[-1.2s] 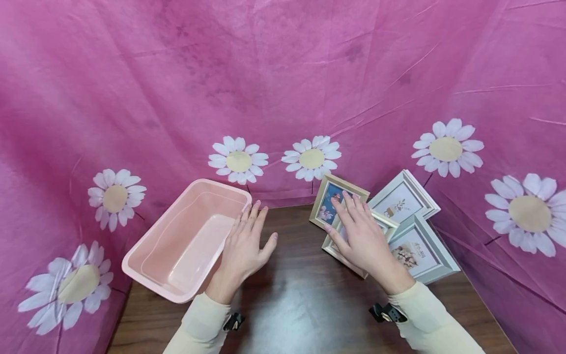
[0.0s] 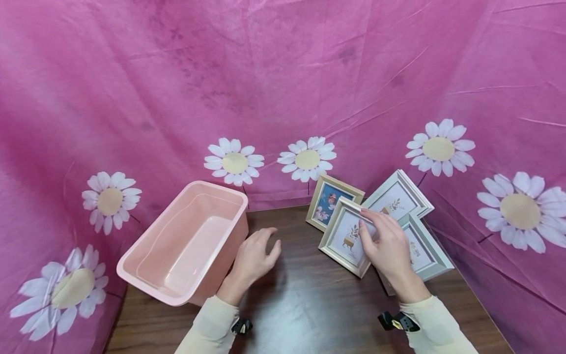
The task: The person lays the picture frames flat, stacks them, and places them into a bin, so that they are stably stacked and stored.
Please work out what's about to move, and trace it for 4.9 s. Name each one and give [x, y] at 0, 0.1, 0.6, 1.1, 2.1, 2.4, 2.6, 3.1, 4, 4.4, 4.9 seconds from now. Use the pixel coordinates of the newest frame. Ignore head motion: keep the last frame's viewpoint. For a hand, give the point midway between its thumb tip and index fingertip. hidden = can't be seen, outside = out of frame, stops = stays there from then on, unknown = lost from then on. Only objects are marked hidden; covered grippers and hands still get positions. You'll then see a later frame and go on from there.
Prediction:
left hand: [283, 238] [286, 240] [301, 247] [309, 250] [323, 249] [325, 248] [327, 248] [328, 246] [327, 246] [325, 248] [323, 251]
right hand: [369, 218] [372, 218] [385, 220] [393, 224] [406, 229] [406, 230] [403, 230] [399, 228] [401, 234] stops

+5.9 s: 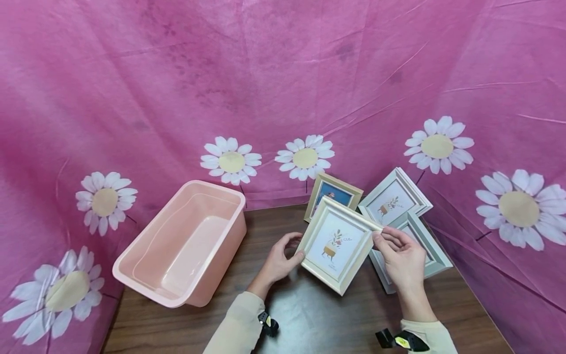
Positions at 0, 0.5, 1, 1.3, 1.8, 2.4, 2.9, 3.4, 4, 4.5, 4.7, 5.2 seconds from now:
cream picture frame with plant print: [337, 244] [329, 248] [324, 251] [323, 252] [324, 251] [326, 249] [324, 248] [319, 247] [313, 245] [308, 246] [306, 247] [303, 248]
left hand: [309, 245] [307, 245] [305, 247] [306, 250] [304, 253] [297, 264] [291, 270] [285, 268] [274, 264] [268, 258] [266, 256] [261, 253]
right hand: [386, 233] [375, 231] [369, 229] [369, 229] [369, 229] [372, 227] [371, 228] [367, 228] [363, 231] [361, 237] [360, 240] [355, 247]

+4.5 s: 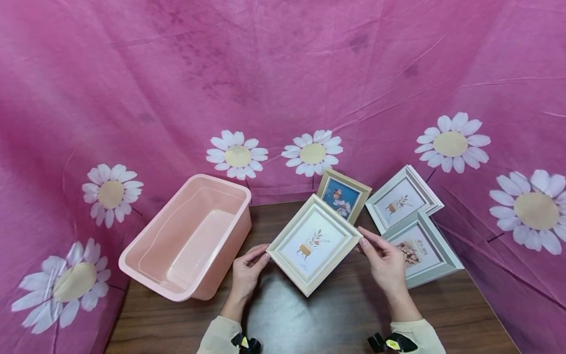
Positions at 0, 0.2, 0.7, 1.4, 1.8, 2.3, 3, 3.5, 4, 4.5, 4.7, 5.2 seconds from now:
cream picture frame with plant print: [314, 244] [312, 245] [309, 246] [305, 250] [304, 254] [304, 258] [305, 261] stops
left hand: [273, 254] [271, 253] [266, 249] [266, 245] stops
right hand: [369, 236] [368, 239] [363, 246] [357, 258] [354, 267] [351, 275] [349, 279] [348, 281] [348, 281] [349, 280] [351, 278] [359, 269]

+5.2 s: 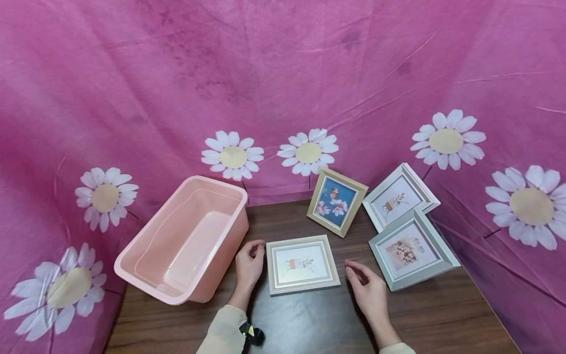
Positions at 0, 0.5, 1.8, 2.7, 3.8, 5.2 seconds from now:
left hand: [267, 246] [270, 245] [283, 235] [291, 227] [299, 222] [297, 224]
right hand: [356, 268] [360, 256] [371, 221] [378, 204] [379, 192] [374, 196]

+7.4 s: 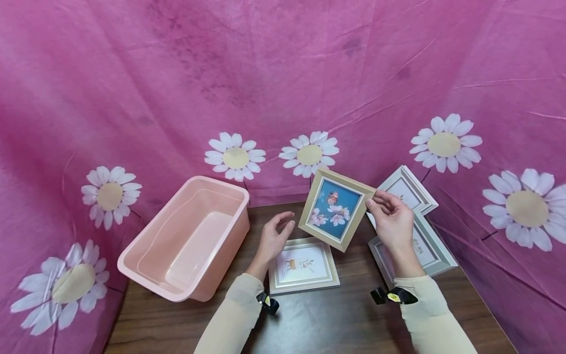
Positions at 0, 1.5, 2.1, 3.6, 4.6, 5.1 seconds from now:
tan picture frame with blue floral print: [336, 208] [326, 221] [326, 222] [326, 220] [318, 220] [314, 222]
left hand: [299, 219] [297, 223] [297, 228] [291, 243] [281, 241] [276, 239]
right hand: [378, 196] [371, 203] [372, 204] [373, 203] [368, 205] [365, 211]

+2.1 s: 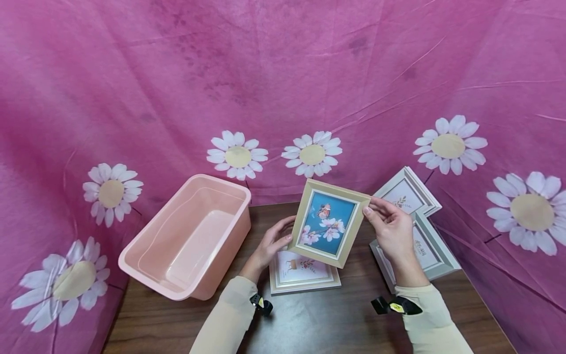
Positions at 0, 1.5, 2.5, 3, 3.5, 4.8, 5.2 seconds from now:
tan picture frame with blue floral print: [328, 222] [329, 221] [320, 220] [316, 223] [314, 224] [312, 232] [312, 233]
left hand: [299, 228] [292, 243] [283, 241] [278, 238] [275, 236] stops
right hand: [375, 205] [376, 204] [372, 206] [368, 212] [366, 218] [364, 232] [365, 234]

